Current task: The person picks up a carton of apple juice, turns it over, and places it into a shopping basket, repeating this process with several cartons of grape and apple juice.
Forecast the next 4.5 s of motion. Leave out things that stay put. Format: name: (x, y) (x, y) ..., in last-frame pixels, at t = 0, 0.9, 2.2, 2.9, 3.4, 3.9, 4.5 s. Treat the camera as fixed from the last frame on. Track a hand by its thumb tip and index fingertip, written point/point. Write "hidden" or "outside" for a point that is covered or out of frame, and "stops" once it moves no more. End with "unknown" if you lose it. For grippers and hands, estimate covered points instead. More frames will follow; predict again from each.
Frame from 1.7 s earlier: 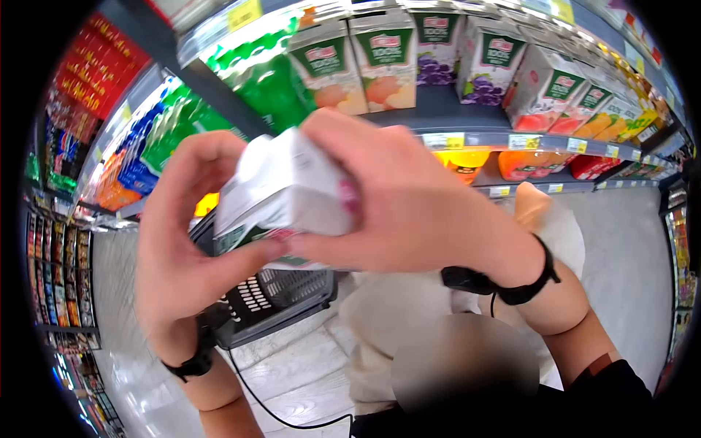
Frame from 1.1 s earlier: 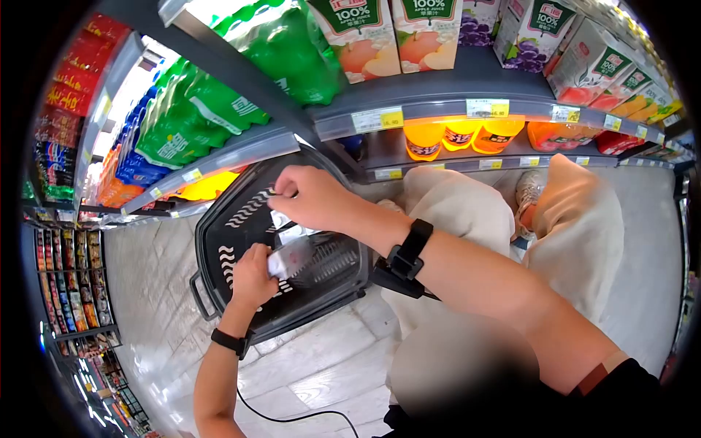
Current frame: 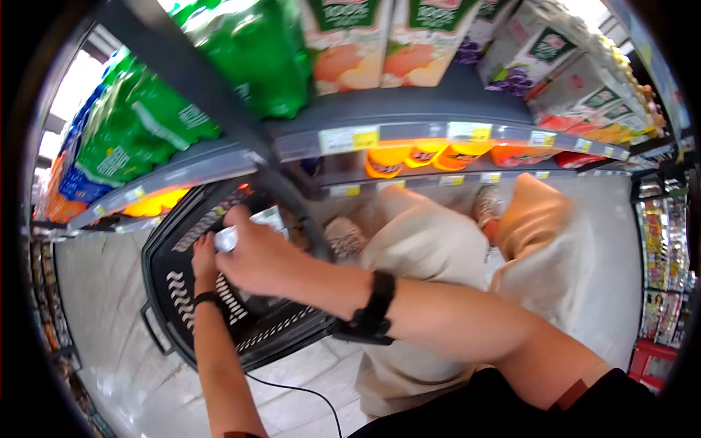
grape juice carton: (228, 240) hidden (214, 253) stops
grape juice carton: (528, 53) (528, 53) (535, 54) (513, 54) (536, 63) (546, 135) (549, 137)
left hand: (216, 250)/(211, 236) (575, 179)/(592, 131) (562, 85)/(547, 16) (544, 74)/(518, 29) (572, 92)/(550, 37) (595, 104)/(569, 91) (567, 98)/(562, 113)
right hand: (222, 248)/(233, 219) (582, 78)/(566, 78) (582, 112)/(571, 119) (562, 121)/(552, 122) (613, 107)/(605, 111) (603, 172)/(583, 134) (611, 143)/(594, 128)

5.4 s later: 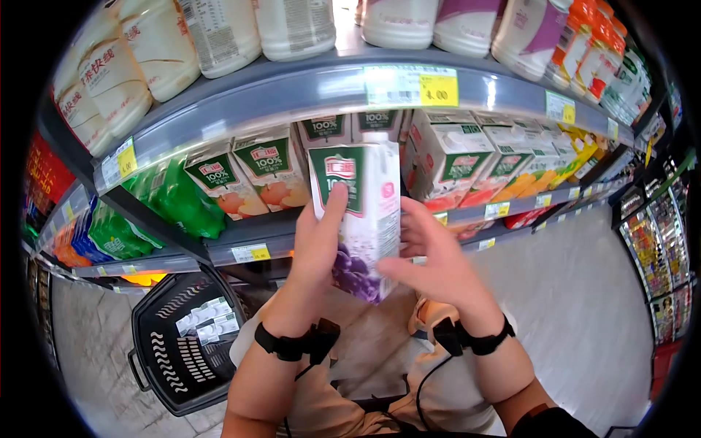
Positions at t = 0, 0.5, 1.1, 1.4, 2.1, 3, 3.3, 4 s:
grape juice carton: (357, 219) (239, 299) (179, 356) (195, 349) (191, 345) (214, 343) stops
grape juice carton: (325, 130) (325, 130) (325, 130) (325, 130) (325, 130) (325, 130) (337, 139) (332, 188)
left hand: (336, 184)/(353, 187) (226, 321)/(187, 219) (176, 368)/(162, 352) (184, 355)/(182, 341) (188, 344)/(175, 327) (356, 156)/(346, 109) (341, 155)/(333, 111) (348, 200)/(334, 164)
right hand: (376, 260)/(385, 207) (243, 338)/(268, 288) (178, 312)/(186, 311) (177, 311)/(186, 313) (173, 300)/(176, 303) (419, 172)/(407, 181) (423, 170)/(411, 179) (410, 178)/(401, 183)

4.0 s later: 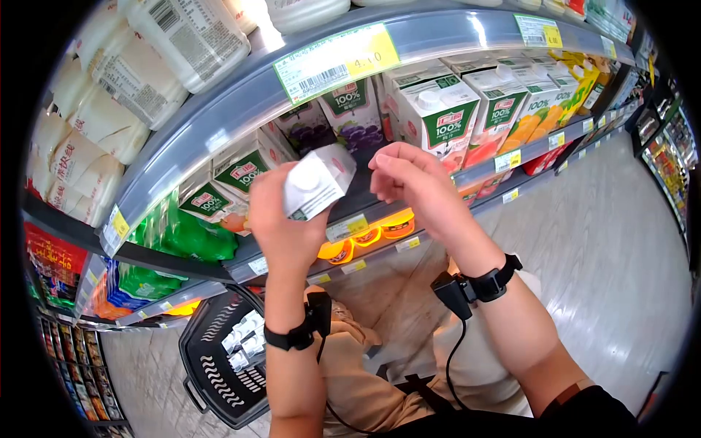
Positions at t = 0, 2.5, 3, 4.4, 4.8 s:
grape juice carton: (315, 186) hidden (364, 239) (249, 378) (254, 374)

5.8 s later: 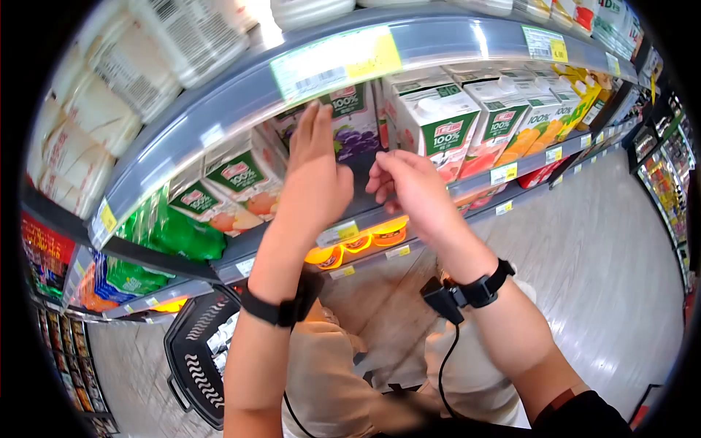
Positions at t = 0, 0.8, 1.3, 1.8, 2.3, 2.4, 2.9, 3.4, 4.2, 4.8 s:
grape juice carton: (354, 120) (358, 156) (353, 232) (356, 265) (356, 265) (347, 270) (189, 413) (169, 393) (243, 368) (244, 373)
left hand: (333, 163)/(328, 106) (365, 176)/(342, 134) (334, 216)/(312, 184) (307, 201)/(322, 202) (309, 195)/(323, 200) (295, 196)/(309, 200) (181, 417)/(161, 382) (179, 398)/(160, 386) (246, 380)/(237, 362) (216, 347)/(208, 336)
right hand: (380, 152)/(373, 173) (386, 188)/(397, 187) (354, 225)/(356, 178) (343, 202)/(345, 215) (349, 199)/(348, 214) (336, 200)/(332, 213) (165, 407)/(180, 382) (182, 358)/(194, 356) (205, 348)/(221, 361) (188, 320)/(193, 340)

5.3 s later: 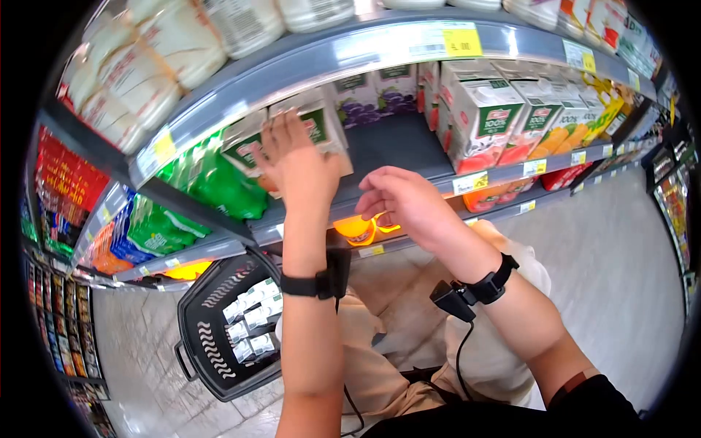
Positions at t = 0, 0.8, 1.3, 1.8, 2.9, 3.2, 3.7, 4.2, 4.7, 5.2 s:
apple juice carton: (321, 134) (315, 164) (359, 202) (356, 207) (234, 327) (269, 327) (282, 329) (276, 327) (270, 332) (270, 332)
apple juice carton: (250, 153) (250, 153) (250, 153) (250, 153) (250, 153) (250, 153) (250, 153) (250, 153) (250, 153) (264, 163)
left hand: (325, 153)/(293, 113) (329, 177)/(293, 149) (315, 153)/(335, 150) (314, 152)/(333, 148) (233, 339)/(215, 317) (266, 338)/(260, 320) (277, 341)/(278, 321) (274, 333)/(270, 317) (243, 208)/(210, 164) (251, 183)/(234, 156)
right hand: (373, 177)/(363, 190) (357, 194)/(374, 159) (370, 206)/(370, 180) (365, 181)/(362, 188) (261, 264)/(250, 282) (258, 263)/(251, 281) (236, 299)/(243, 303) (230, 289)/(234, 291) (320, 199)/(314, 214) (347, 206)/(346, 217)

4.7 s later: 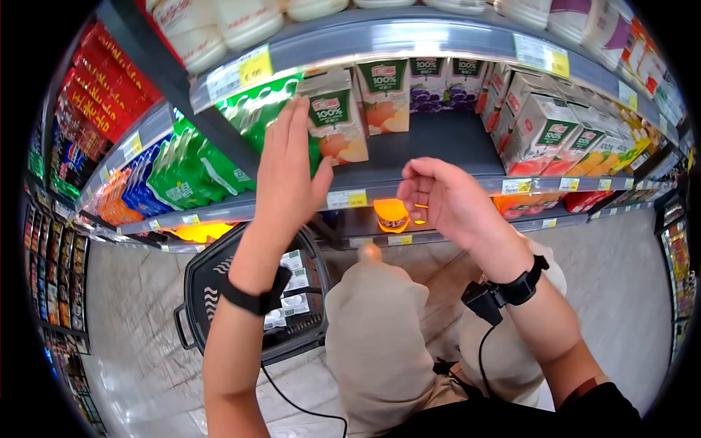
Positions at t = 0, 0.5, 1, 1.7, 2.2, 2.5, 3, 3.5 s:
apple juice carton: (333, 118) (335, 124) (372, 155) (423, 302) (343, 302) (217, 297) (259, 306) (288, 295)
left hand: (321, 159)/(304, 101) (326, 138)/(315, 106) (386, 181)/(365, 133) (434, 325)/(410, 273) (330, 373)/(285, 297) (233, 335)/(217, 305) (255, 327)/(234, 307) (288, 314)/(262, 301)
right hand: (417, 164)/(407, 178) (431, 179)/(425, 189) (470, 159)/(465, 163) (475, 326)/(476, 266) (311, 353)/(300, 240) (197, 332)/(184, 282) (252, 317)/(237, 298) (285, 290)/(259, 294)

